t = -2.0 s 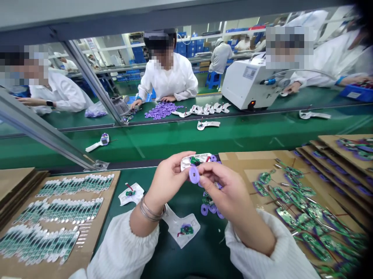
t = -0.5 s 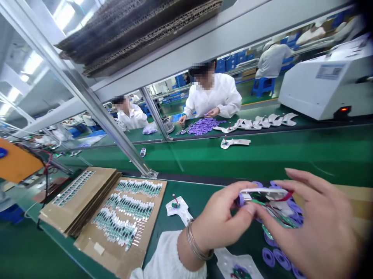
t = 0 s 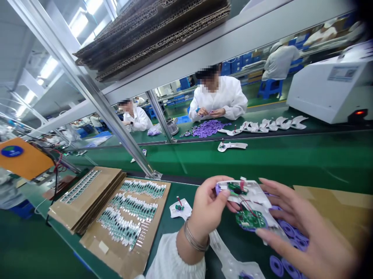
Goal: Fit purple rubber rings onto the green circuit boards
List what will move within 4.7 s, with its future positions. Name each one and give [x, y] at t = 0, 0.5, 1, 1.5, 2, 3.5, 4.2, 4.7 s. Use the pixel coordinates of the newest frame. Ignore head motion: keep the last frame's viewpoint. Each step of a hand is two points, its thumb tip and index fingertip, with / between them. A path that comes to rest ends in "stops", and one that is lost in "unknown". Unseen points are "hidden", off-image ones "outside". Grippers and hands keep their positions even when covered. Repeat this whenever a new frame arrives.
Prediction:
white plastic housing: [248, 194] [240, 188] [247, 219] [238, 207] [243, 225] [255, 234] [267, 247] [265, 246]
purple rubber ring: [219, 189] [213, 186] [221, 198] [212, 190] [222, 200] [228, 201] [231, 206] [229, 202]
green circuit board with wires: [251, 219] [242, 210] [241, 202] [229, 208] [238, 217] [236, 208] hidden hidden
left hand: [236, 189]/[234, 182] [226, 184]/[224, 179] [234, 196]/[232, 192] [223, 192]/[220, 186] [231, 201]/[232, 198] [234, 204]/[234, 200] [235, 218]/[233, 197] [231, 206]/[232, 196]
right hand: [257, 224]/[262, 184] [253, 215]/[246, 202] [244, 203]/[243, 201] [247, 210]/[240, 208] [238, 202]/[239, 205] [240, 204]/[235, 204] [240, 206]/[238, 213] [238, 205]/[236, 212]

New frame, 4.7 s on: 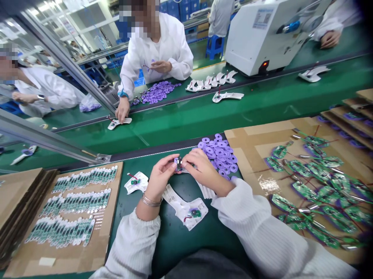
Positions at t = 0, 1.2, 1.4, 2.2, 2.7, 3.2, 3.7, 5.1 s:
white plastic housing: [203, 184] [201, 185] [202, 185] [203, 187] [203, 188] [202, 191] [192, 172] hidden
white plastic housing: [228, 96] [228, 96] [228, 96] [228, 96] [228, 96] [228, 96] [228, 96] [171, 97]
left hand: [177, 165]/[179, 155] [180, 163]/[181, 164] [180, 164]/[181, 163] [181, 166]/[181, 158] [181, 166]/[181, 158] [183, 169]/[180, 161] [178, 162]/[177, 156] [167, 155]/[170, 152]
right hand: [184, 162]/[183, 168] [183, 164]/[182, 166] [183, 163]/[184, 166] [185, 164]/[186, 168] [185, 164]/[186, 169] [185, 167]/[187, 172] [195, 174]/[200, 170] [166, 99]/[169, 96]

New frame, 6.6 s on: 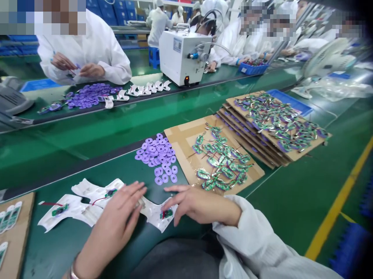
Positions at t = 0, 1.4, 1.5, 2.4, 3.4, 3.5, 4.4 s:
green circuit board with wires: hidden [213, 139] [214, 153] [195, 187] [177, 178] [178, 178] [162, 186]
left hand: [138, 207]/[147, 188] [138, 204]/[146, 188] [145, 205]/[158, 189] [156, 179]/[157, 179] [144, 190]/[139, 189] [144, 192]/[138, 191] [141, 188]/[146, 176]
right hand: [184, 207]/[177, 225] [208, 142]/[208, 137] [210, 144]/[207, 142] [189, 172]/[186, 167] [167, 179]/[163, 178] [168, 179]/[164, 178] [153, 186]/[149, 185]

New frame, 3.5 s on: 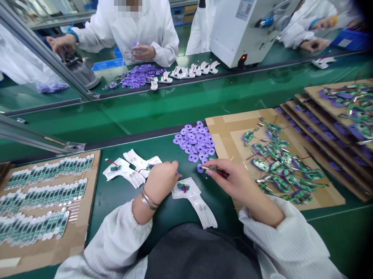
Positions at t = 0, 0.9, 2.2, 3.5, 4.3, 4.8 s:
white plastic housing: [194, 197] [194, 197] [194, 196] [195, 173] [195, 179] [187, 188]
purple rubber ring: hidden [186, 168] [206, 198] [184, 183] [181, 184] [165, 177]
green circuit board with wires: [220, 172] [208, 176] [226, 194] hidden [200, 187] [186, 185]
left hand: [179, 174]/[173, 172] [188, 172]/[191, 161] [175, 200]/[177, 178] [189, 189]/[190, 170] [185, 187]/[189, 175] [175, 175]/[174, 167]
right hand: [209, 170]/[203, 167] [197, 173]/[193, 171] [208, 197]/[206, 196] [196, 185]/[187, 184] [191, 184]/[190, 167] [194, 188]/[195, 161]

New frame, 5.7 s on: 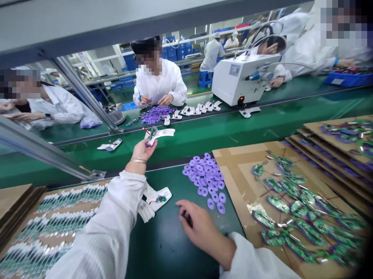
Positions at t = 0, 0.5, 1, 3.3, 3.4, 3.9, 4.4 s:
white plastic housing: [158, 134] [157, 126] [156, 120] [152, 122] stops
white plastic housing: [154, 198] [154, 198] [154, 198] [190, 217] [189, 222] stops
green circuit board with wires: [151, 140] [151, 131] [151, 124] hidden hidden hidden hidden
right hand: [186, 220]/[176, 208] [172, 222]/[175, 222] [180, 220]/[176, 217] unknown

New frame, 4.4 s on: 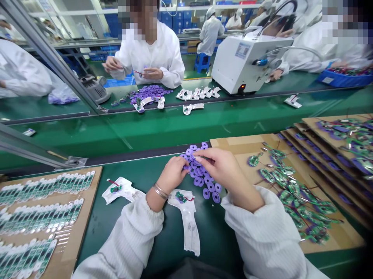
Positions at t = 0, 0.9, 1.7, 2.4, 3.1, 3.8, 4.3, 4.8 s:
white plastic housing: [186, 212] [186, 212] [186, 212] [178, 167] [177, 169] [185, 165] [185, 170] [181, 206]
purple rubber ring: [187, 167] [189, 158] [204, 158] [172, 184] [170, 182] [173, 177] [164, 164] [165, 191]
green circuit board with wires: [207, 160] [212, 167] [229, 163] [193, 186] hidden hidden [201, 177] [187, 210]
left hand: [189, 170]/[189, 165] [188, 162]/[189, 152] [179, 209]/[186, 175] [183, 184]/[183, 161] [178, 191]/[185, 161] [173, 175]/[184, 157] [171, 164]/[174, 157] [172, 188]/[174, 183]
right hand: [200, 156]/[193, 154] [197, 161]/[194, 159] [209, 159]/[207, 158] [182, 182]/[177, 187] [183, 178]/[174, 182] [185, 176]/[177, 182] [189, 172]/[184, 171] [203, 189]/[196, 183]

